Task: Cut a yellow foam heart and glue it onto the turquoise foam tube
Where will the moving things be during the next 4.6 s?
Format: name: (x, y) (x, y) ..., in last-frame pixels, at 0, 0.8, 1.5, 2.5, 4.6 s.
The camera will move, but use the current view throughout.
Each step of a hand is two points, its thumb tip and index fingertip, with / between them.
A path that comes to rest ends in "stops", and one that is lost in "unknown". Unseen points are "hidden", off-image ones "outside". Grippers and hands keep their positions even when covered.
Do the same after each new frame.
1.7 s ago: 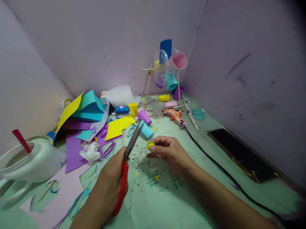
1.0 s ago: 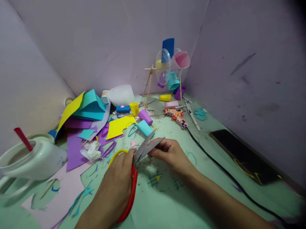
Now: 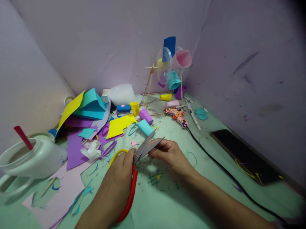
scissors with red and yellow handles: (136, 158) (135, 157) (122, 151) (136, 157) (134, 157)
left hand: (130, 166)/(138, 150) (126, 166)/(135, 152) (120, 158)/(120, 147) (131, 166)/(138, 152) (128, 166)/(135, 150)
right hand: (148, 153)/(146, 148) (149, 151)/(146, 149) (150, 148)/(151, 143) (148, 150)/(147, 146) (149, 149)/(148, 146)

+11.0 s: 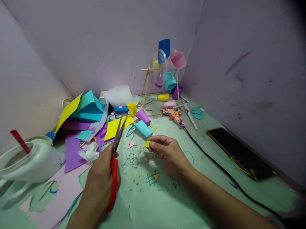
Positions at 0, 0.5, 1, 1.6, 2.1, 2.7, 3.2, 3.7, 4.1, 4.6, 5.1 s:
scissors with red and yellow handles: (114, 150) (125, 155) (114, 154) (115, 151) (118, 151) (126, 155) stops
small yellow foam heart cutout: (148, 144) (149, 144) (140, 156) (133, 166) (143, 151) (150, 162) (147, 164) (147, 167) (146, 165) (148, 162) (149, 162)
left hand: (117, 160)/(119, 147) (124, 161)/(130, 149) (128, 159)/(124, 150) (129, 160)/(125, 151) (123, 159)/(121, 149) (140, 165)/(142, 159) (147, 163)/(145, 165) (151, 167)/(145, 167) (147, 166)/(142, 162) (150, 167)/(146, 159) (149, 166)/(149, 163)
right hand: (148, 144)/(149, 140) (148, 144)/(150, 140) (141, 156)/(140, 149) (141, 150)/(140, 150) (143, 155)/(148, 151) (153, 162)/(148, 160) (145, 168)/(147, 164) (148, 167)/(147, 165) (148, 169)/(142, 162) (148, 168)/(145, 158) (149, 166)/(147, 160)

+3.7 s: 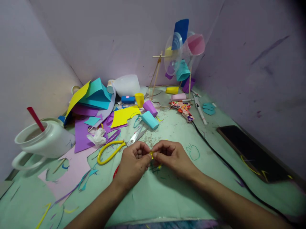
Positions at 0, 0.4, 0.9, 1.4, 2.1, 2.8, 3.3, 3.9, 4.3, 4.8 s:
small yellow foam heart cutout: (152, 155) (150, 153) (153, 150) (154, 150) (152, 151) (157, 149) (152, 149) (153, 158) (173, 176) (176, 182)
left hand: (155, 155)/(149, 154) (152, 154)/(147, 150) (155, 155)/(152, 147) (154, 154)/(154, 151) (152, 154)/(154, 157) (150, 148)/(149, 155) (152, 151)/(151, 153) (154, 156)/(151, 165) (167, 174)/(169, 176) (169, 184)/(173, 194)
right hand: (152, 155)/(151, 153) (152, 157)/(147, 150) (152, 156)/(150, 147) (153, 154)/(152, 148) (153, 154)/(152, 150) (161, 150)/(157, 151) (154, 154)/(152, 148) (162, 158)/(155, 156) (183, 177)/(175, 180) (184, 185)/(180, 187)

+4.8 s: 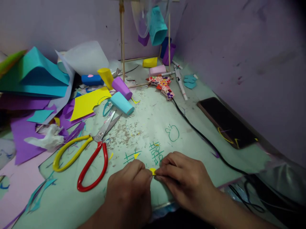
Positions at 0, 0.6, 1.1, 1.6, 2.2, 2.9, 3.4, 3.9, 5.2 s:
small yellow foam heart cutout: (153, 171) (153, 171) (153, 170) (153, 166) (130, 163) (124, 162) (125, 162) (120, 147) (120, 151)
left hand: (145, 176)/(150, 185) (147, 170)/(147, 183) (147, 170)/(144, 183) (144, 167)/(143, 163) (132, 166)/(136, 178) (124, 164)/(128, 175) (122, 163)/(125, 171) (114, 155)/(118, 157) (119, 153)/(121, 162)
right hand: (161, 173)/(157, 176) (161, 172)/(156, 175) (161, 170)/(162, 177) (162, 166)/(159, 172) (138, 164)/(135, 169) (126, 164)/(123, 161) (128, 159)/(129, 166) (114, 147)/(125, 154) (117, 155)/(126, 157)

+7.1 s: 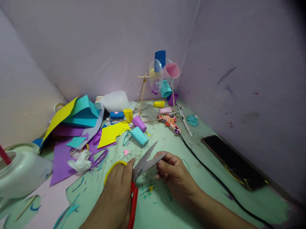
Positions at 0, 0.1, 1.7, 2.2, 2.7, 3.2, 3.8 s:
scissors with red and yellow handles: (135, 174) (136, 174) hidden (137, 177) (136, 178) (115, 165) (124, 172)
small yellow foam heart cutout: hidden (157, 160) hidden hidden hidden (154, 161) (145, 170)
right hand: (155, 162)/(155, 159) (155, 165)/(155, 160) (153, 175)/(150, 165) (153, 176)/(150, 166) (152, 176)/(150, 167) (153, 163)/(152, 162) (146, 175)/(146, 171)

